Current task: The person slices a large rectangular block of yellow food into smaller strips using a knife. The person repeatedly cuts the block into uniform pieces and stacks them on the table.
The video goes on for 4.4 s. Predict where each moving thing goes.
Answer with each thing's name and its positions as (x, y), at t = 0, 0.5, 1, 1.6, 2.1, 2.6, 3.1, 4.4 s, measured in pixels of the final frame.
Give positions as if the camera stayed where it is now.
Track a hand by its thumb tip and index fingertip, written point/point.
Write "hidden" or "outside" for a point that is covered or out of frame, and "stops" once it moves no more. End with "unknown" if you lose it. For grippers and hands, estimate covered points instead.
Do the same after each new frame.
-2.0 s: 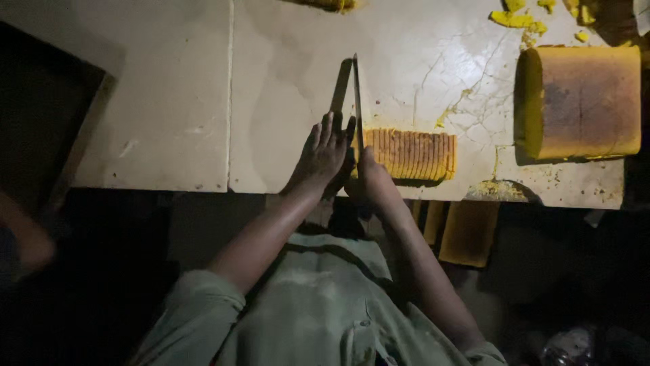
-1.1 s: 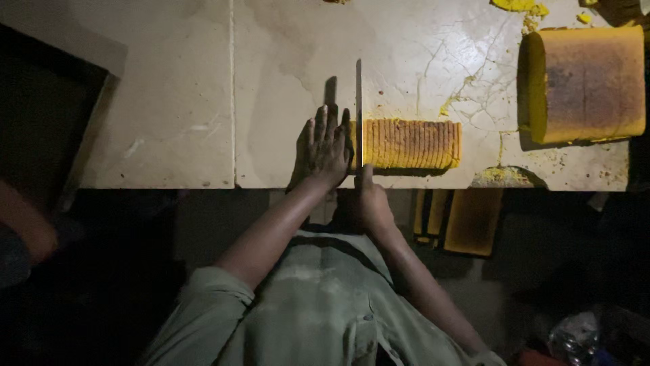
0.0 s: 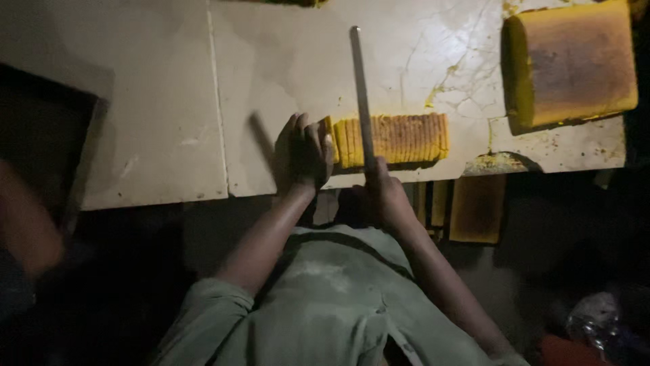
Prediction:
long knife: (363, 107) (452, 138) (416, 81) outside outside outside outside (574, 164)
yellow cake loaf: (389, 140) (381, 139) (371, 140) (263, 34) (263, 66) (106, 8) (118, 10) (118, 10)
yellow cake end slice: (326, 137) (303, 119) outside stops
left hand: (327, 138)/(313, 121) (317, 120)/(304, 114) (353, 182)/(334, 145) (325, 94)/(312, 58) (343, 102)/(328, 81) (235, 58)/(217, 25) (262, 149)/(231, 127) (480, 15)/(491, 4)
right hand: (367, 179)/(374, 180) (439, 197)/(453, 179) (426, 135)/(422, 134) (365, 12)/(373, 6) outside outside (514, 46)/(513, 43) (534, 196)/(536, 201)

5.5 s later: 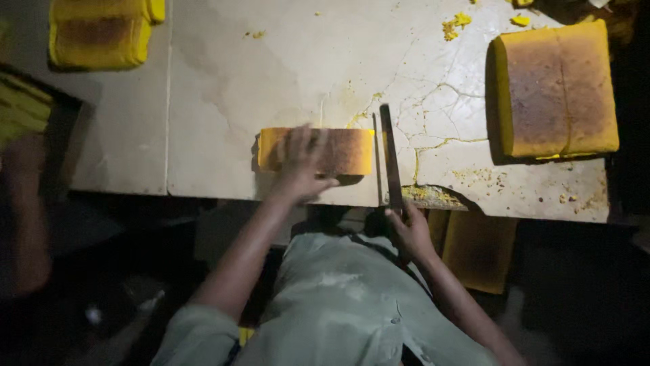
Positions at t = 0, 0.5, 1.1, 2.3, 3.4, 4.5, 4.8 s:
long knife: (391, 163) (366, 166) (383, 147) (352, 173) (348, 177) (341, 126) (353, 207)
yellow cake loaf: (316, 151) (298, 166) stops
left hand: (334, 186)/(322, 129) (338, 194)/(339, 142) (346, 173)/(346, 136) (342, 176)/(341, 140) (329, 163)/(326, 138) (337, 164)/(337, 133) (340, 172)/(337, 142)
right hand: (388, 212)/(391, 204) (365, 226)/(372, 212) (366, 204)/(375, 202) (346, 229)/(356, 216) (343, 246)/(359, 221) (338, 195)/(354, 176) (354, 265)/(361, 238)

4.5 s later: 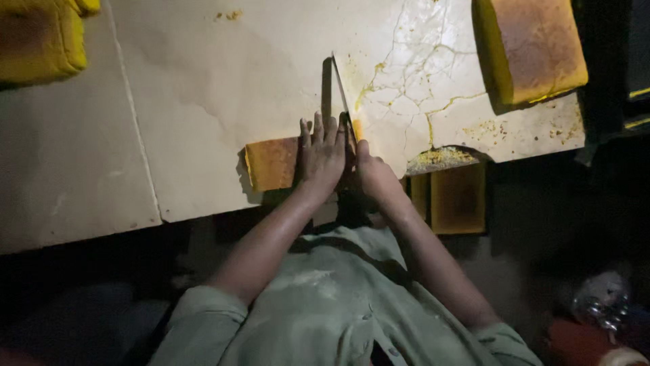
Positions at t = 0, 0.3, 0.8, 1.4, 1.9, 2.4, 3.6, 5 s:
long knife: (344, 105) (366, 186) (353, 152) (341, 124) (336, 112) (343, 152) (350, 182) (334, 168)
left hand: (345, 146)/(340, 114) (351, 153)/(340, 122) (345, 152)/(335, 118) (339, 151)/(329, 118) (337, 147)/(327, 115) (337, 152)/(326, 121) (329, 153)/(318, 122) (321, 152)/(310, 122)
right hand: (356, 177)/(366, 155) (383, 242)/(382, 215) (368, 201)/(373, 203) (363, 169)/(362, 180) (351, 184)/(358, 161) (361, 219)/(365, 191) (366, 226)/(365, 230) (350, 221)/(358, 212)

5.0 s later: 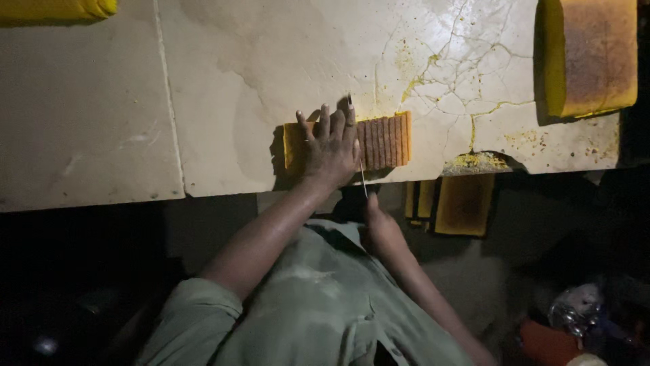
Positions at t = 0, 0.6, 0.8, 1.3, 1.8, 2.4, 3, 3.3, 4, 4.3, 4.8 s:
long knife: (361, 158) (363, 178) (351, 119) (356, 163) (353, 168) (332, 105) (335, 101) (349, 177) (344, 176) (333, 131) (345, 179)
left hand: (355, 141)/(347, 108) (351, 143)/(343, 109) (349, 138)/(342, 102) (347, 142)/(339, 107) (343, 141)/(336, 107) (329, 127)/(327, 99) (334, 134)/(328, 101) (335, 143)/(330, 107) (328, 142)/(323, 106) (325, 139)/(317, 104) (322, 141)/(316, 105)
right hand: (373, 215)/(379, 205) (374, 231)/(379, 207) (361, 181)/(367, 171) (363, 227)/(370, 202) (347, 240)/(364, 198) (332, 168)/(348, 140) (337, 159)/(351, 156) (347, 247)/(367, 217) (348, 259)/(362, 212) (335, 197)/(345, 178) (356, 222)/(354, 240)

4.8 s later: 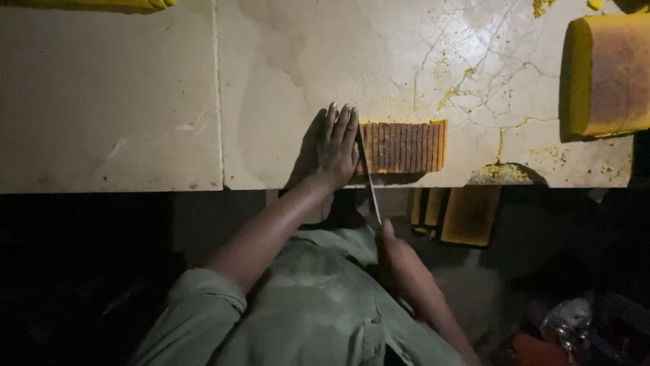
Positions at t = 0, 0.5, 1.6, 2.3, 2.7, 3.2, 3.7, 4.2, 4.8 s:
long knife: (370, 183) (356, 121) (352, 118) (346, 114) (354, 181) (344, 108) (338, 132) (339, 126) (453, 147)
yellow cake end slice: hidden hidden hidden hidden hidden hidden hidden (317, 136) (201, 90)
left hand: (355, 144)/(354, 110) (351, 137)/(349, 105) (343, 140)/(341, 107) (342, 138)/(338, 103) (337, 146)/(332, 110) (328, 135)/(318, 104) (327, 148)/(322, 116) (311, 135)/(297, 103) (265, 82)/(226, 68)
right hand: (380, 225)/(375, 243) (367, 165)/(355, 198) (349, 189)/(355, 176) (357, 161)/(339, 169) (350, 264)/(369, 217) (328, 195)/(348, 170) (330, 214)/(339, 194) (342, 183)/(329, 198) (429, 209)/(440, 198)

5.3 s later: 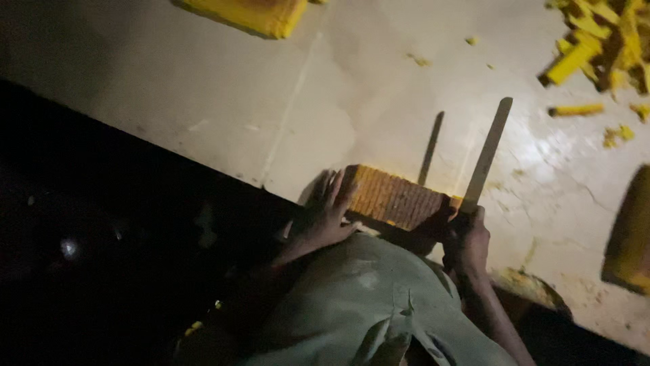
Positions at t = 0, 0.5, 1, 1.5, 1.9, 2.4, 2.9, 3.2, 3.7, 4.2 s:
long knife: (485, 161) (302, 47) (369, 91) (599, 229) (514, 311) (573, 364) outside (640, 246) (496, 244) (465, 233)
yellow cake loaf: (401, 201) (247, 81) (239, 69) (231, 43) stops
yellow cake loaf: (632, 234) (632, 234) (632, 234) (632, 234) (632, 234) (632, 234) outside (560, 233) (442, 210) (407, 208)
left hand: (359, 224)/(356, 180) (236, 113)/(200, 59) (226, 84)/(180, 32) (311, 191)/(297, 157) (464, 268)/(484, 254) (540, 294)/(564, 291) outside (548, 197)/(564, 167) (443, 248)/(465, 197) (427, 249)/(461, 204)
right hand: (450, 221)/(463, 211) (300, 107)/(302, 89) (386, 145)/(390, 130) (541, 274)/(550, 276) (482, 355)/(491, 353) outside (603, 322)/(614, 324) (579, 282)/(592, 283) (476, 290)/(472, 283) (436, 291)/(449, 279)

